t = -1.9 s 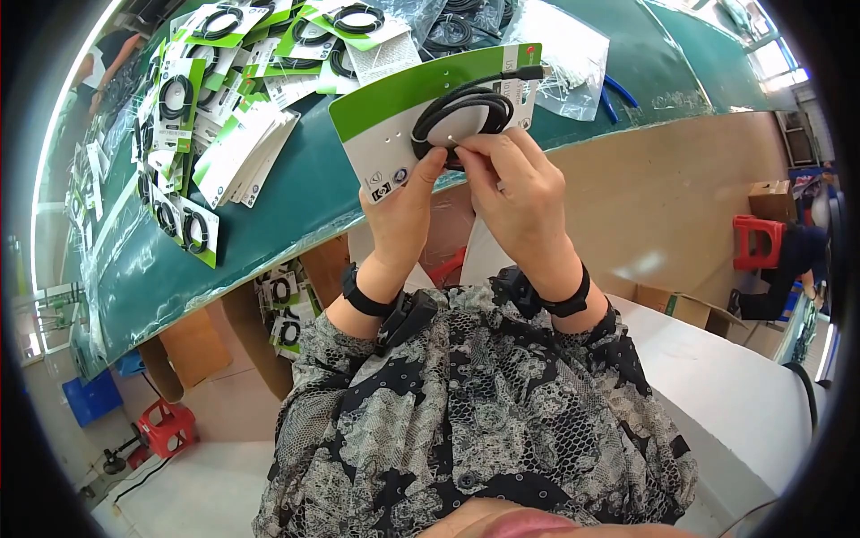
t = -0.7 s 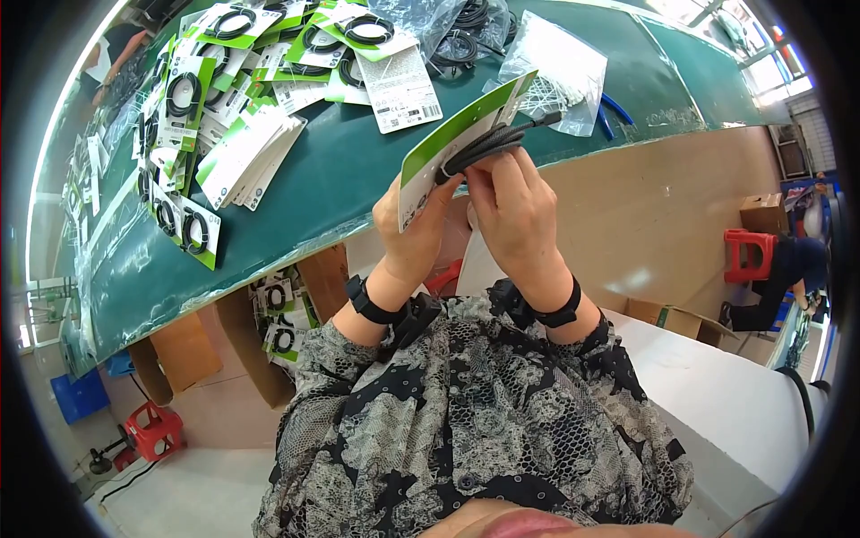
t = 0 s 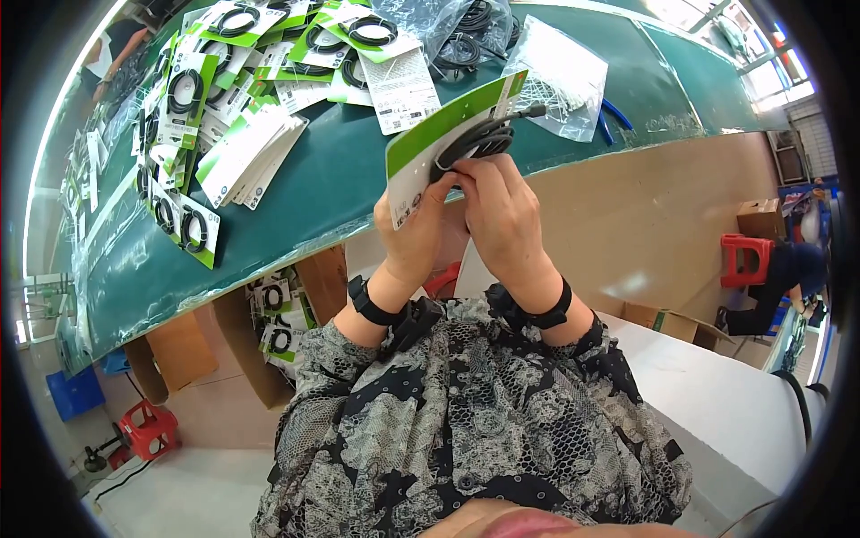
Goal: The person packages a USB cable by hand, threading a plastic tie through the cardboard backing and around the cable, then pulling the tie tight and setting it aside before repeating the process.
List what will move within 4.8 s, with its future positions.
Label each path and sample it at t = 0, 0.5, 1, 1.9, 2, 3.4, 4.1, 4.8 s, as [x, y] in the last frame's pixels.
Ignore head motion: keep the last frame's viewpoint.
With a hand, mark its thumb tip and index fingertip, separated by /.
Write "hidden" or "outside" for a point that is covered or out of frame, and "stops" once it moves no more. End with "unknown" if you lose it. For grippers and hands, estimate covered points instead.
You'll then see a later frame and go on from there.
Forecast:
green and white cardboard backing card: [449, 139] [515, 203] [421, 137] [430, 139] [433, 141] [468, 169] [449, 150] [446, 163]
coiled black USB cable: [473, 145] [462, 145] [448, 144] [452, 145] [455, 146] [461, 167] [446, 149] [450, 161]
white plastic zip tie: hidden hidden [454, 172] [445, 172] [445, 174] [462, 217] [453, 184] [455, 193]
left hand: [447, 180]/[436, 159] [475, 216]/[477, 183] [425, 176]/[411, 152] [428, 173]/[417, 162] [433, 174]/[424, 165] [426, 188]/[444, 174] [424, 174]/[435, 161] [428, 182]/[433, 165]
right hand: [464, 176]/[467, 166] [480, 192]/[485, 169] [468, 180]/[472, 167] [462, 171]/[459, 161] [463, 170]/[461, 160] [462, 203]/[468, 160] [479, 182]/[483, 165] [487, 199]/[475, 189]

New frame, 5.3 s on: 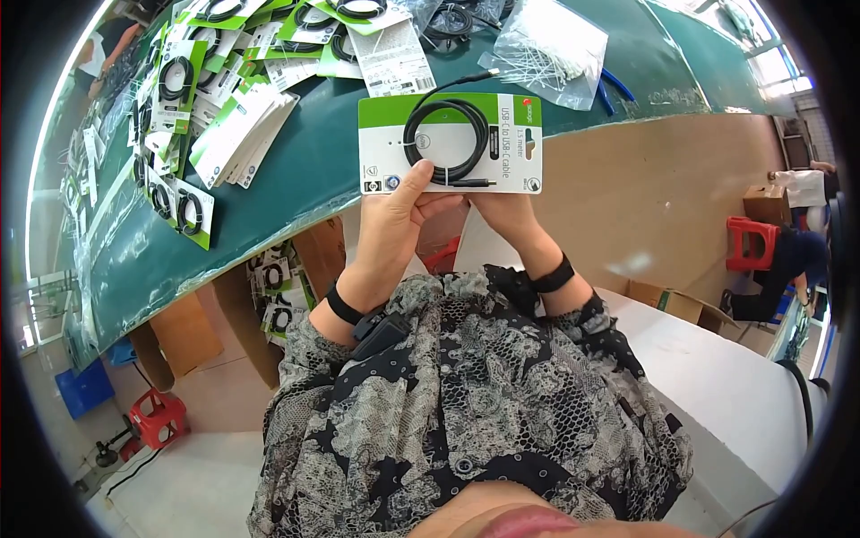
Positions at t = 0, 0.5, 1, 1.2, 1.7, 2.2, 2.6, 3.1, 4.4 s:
green and white cardboard backing card: [450, 144] [445, 151] [447, 143] [447, 135] [399, 95] [400, 99] [384, 101] [392, 115] [447, 119]
coiled black USB cable: [446, 140] [443, 147] [442, 144] [435, 132] [402, 92] [413, 97] [402, 101] [406, 118] [463, 133]
white plastic zip tie: [446, 176] [444, 175] [442, 175] [436, 166] [409, 126] [406, 130] [397, 130] hidden hidden
left hand: [424, 166]/[425, 144] [416, 172]/[418, 158] [413, 171]/[420, 149] [415, 163]/[424, 141] [380, 125]/[379, 107] [398, 134]/[403, 116] [395, 139]/[399, 128] [411, 146]/[411, 130] [421, 133]/[431, 115]
right hand: [462, 185]/[464, 159] [443, 180]/[459, 139] [429, 184]/[442, 142] [430, 164]/[437, 127] [475, 127]/[479, 100] [439, 139]/[433, 119] [423, 143]/[421, 117] [425, 103]/[424, 82] [472, 108]/[474, 81]

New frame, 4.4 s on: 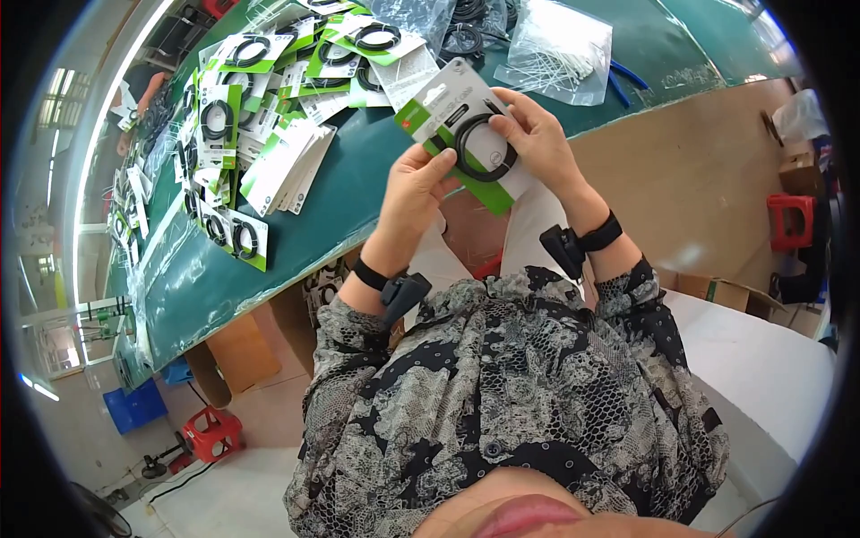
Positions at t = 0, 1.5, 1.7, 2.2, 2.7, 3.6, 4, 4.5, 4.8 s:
green and white cardboard backing card: [468, 134] [445, 149] [442, 146] [447, 149] [445, 98] [454, 89] [463, 99] [456, 111] [450, 115]
coiled black USB cable: [484, 145] [452, 148] [451, 144] [454, 147] [433, 99] [441, 98] [454, 103] [459, 107] [461, 108]
white plastic zip tie: hidden [440, 125] [438, 120] [441, 124] hidden hidden [438, 82] stops
white plastic zip tie: hidden hidden hidden hidden hidden [466, 129] [468, 137] [471, 146] [473, 152]
left hand: [446, 151]/[453, 133] [425, 168]/[423, 153] [423, 167]/[418, 154] [428, 172]/[422, 159] [404, 133]/[417, 123] [413, 129]/[432, 122] [429, 138]/[449, 127] [433, 140]/[441, 125] [438, 139]/[437, 125]
right hand: [487, 122]/[486, 96] [536, 72]/[537, 71] [524, 73]/[524, 73] [528, 77]/[523, 72] [516, 87]/[516, 82] [484, 133]/[483, 130] [480, 134]/[476, 124] [500, 138]/[504, 113] [511, 153]/[503, 145]

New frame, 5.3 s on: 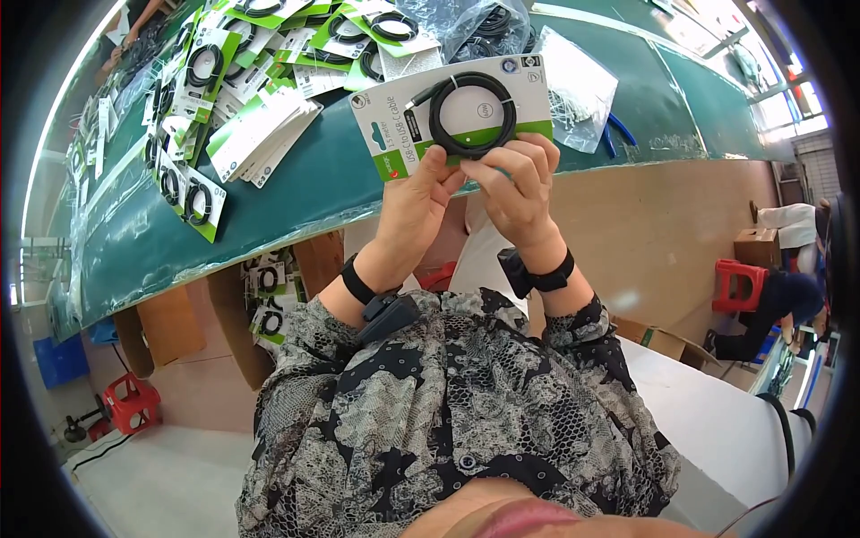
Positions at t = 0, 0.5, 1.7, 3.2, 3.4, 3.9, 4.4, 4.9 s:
green and white cardboard backing card: [454, 114] [453, 113] [515, 214] [519, 233] [513, 222] [486, 139] [443, 114] [444, 123]
coiled black USB cable: [470, 114] [475, 114] hidden hidden hidden [503, 151] [475, 116] [479, 124]
white plastic zip tie: [454, 82] [467, 86] hidden hidden hidden hidden [474, 80] [488, 97]
white plastic zip tie: [461, 164] [466, 156] [484, 120] [510, 117] [500, 106] [488, 131] [472, 167] [471, 153]
left hand: [434, 151]/[436, 132] [445, 158]/[442, 137] [481, 223]/[478, 182] [478, 225]/[492, 201] [473, 220]/[488, 195] [448, 179]/[450, 158] [424, 152]/[416, 138] [432, 165]/[421, 148]
right hand: [479, 176]/[469, 166] [484, 176]/[477, 172] [466, 229]/[454, 186] [514, 261]/[475, 211] [494, 249]/[466, 227] [519, 186]/[530, 189] [502, 171]/[504, 162] [493, 167]/[495, 156]

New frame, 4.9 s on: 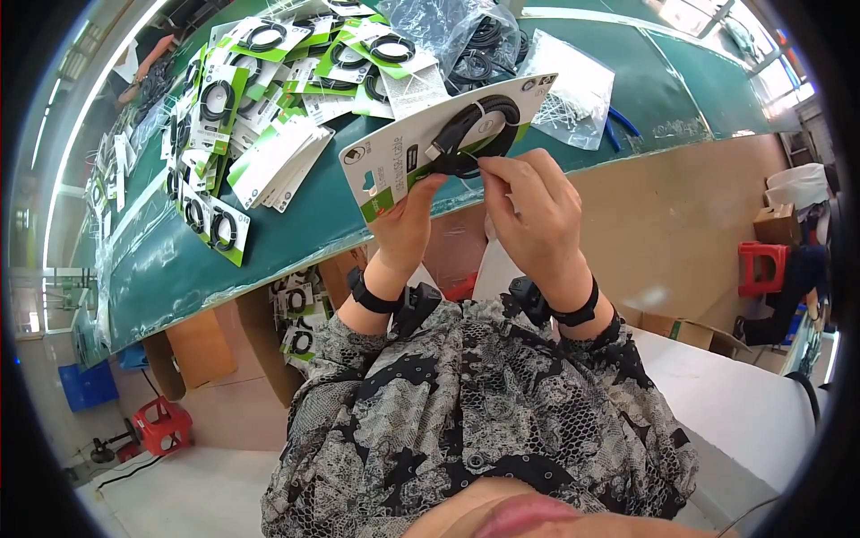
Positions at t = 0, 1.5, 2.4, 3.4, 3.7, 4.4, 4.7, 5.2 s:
green and white cardboard backing card: [443, 137] [509, 209] [485, 199] [428, 125] [426, 128] [447, 152] [431, 138] [461, 152]
coiled black USB cable: [476, 134] hidden hidden [453, 128] [456, 128] [477, 143] [448, 138] [473, 155]
white plastic zip tie: [480, 108] hidden hidden [433, 95] [441, 96] [433, 101] [430, 103] [456, 116]
white plastic zip tie: [469, 161] hidden [464, 117] [455, 169] [453, 170] [448, 181] [446, 186] [459, 203]
left hand: [437, 177]/[425, 163] [467, 213]/[464, 194] [463, 216]/[458, 192] [414, 169]/[412, 146] [417, 172]/[409, 148] [435, 189]/[419, 161] [410, 177]/[414, 152] [424, 186]/[438, 166]
right hand: [491, 173]/[489, 162] [496, 216]/[510, 186] [493, 201]/[500, 181] [478, 175]/[474, 165] [476, 176]/[470, 164] [474, 172]/[468, 163] [532, 149]/[533, 133] [480, 176]/[490, 141]

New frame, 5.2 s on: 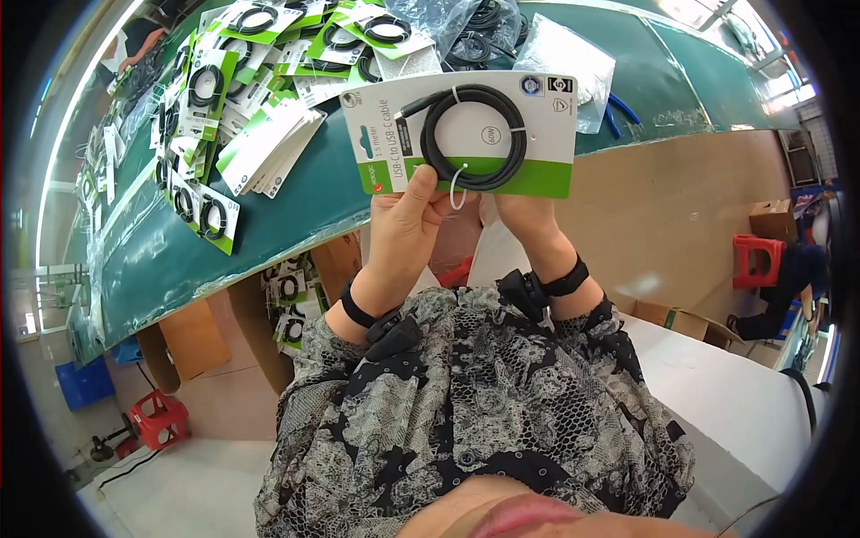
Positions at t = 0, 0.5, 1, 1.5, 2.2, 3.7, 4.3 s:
green and white cardboard backing card: [461, 133] [452, 121] [451, 127] [429, 126] [425, 115] [451, 147] [451, 138]
coiled black USB cable: [473, 137] [468, 121] [460, 122] [449, 126] [446, 126] [465, 151] [458, 150]
white plastic zip tie: [457, 187] [459, 156] [457, 152] hidden hidden hidden hidden
left hand: [421, 169]/[436, 148] [423, 154]/[432, 138] [425, 148]/[434, 135] [426, 157]/[421, 137] [463, 156]/[452, 132] [470, 172]/[471, 155] [469, 171]/[460, 158]
right hand: [479, 160]/[490, 123] [478, 157]/[475, 137] [470, 145]/[467, 122] [499, 122]/[506, 95] [467, 135]/[505, 99] [492, 146]/[480, 118] [484, 147]/[486, 131]

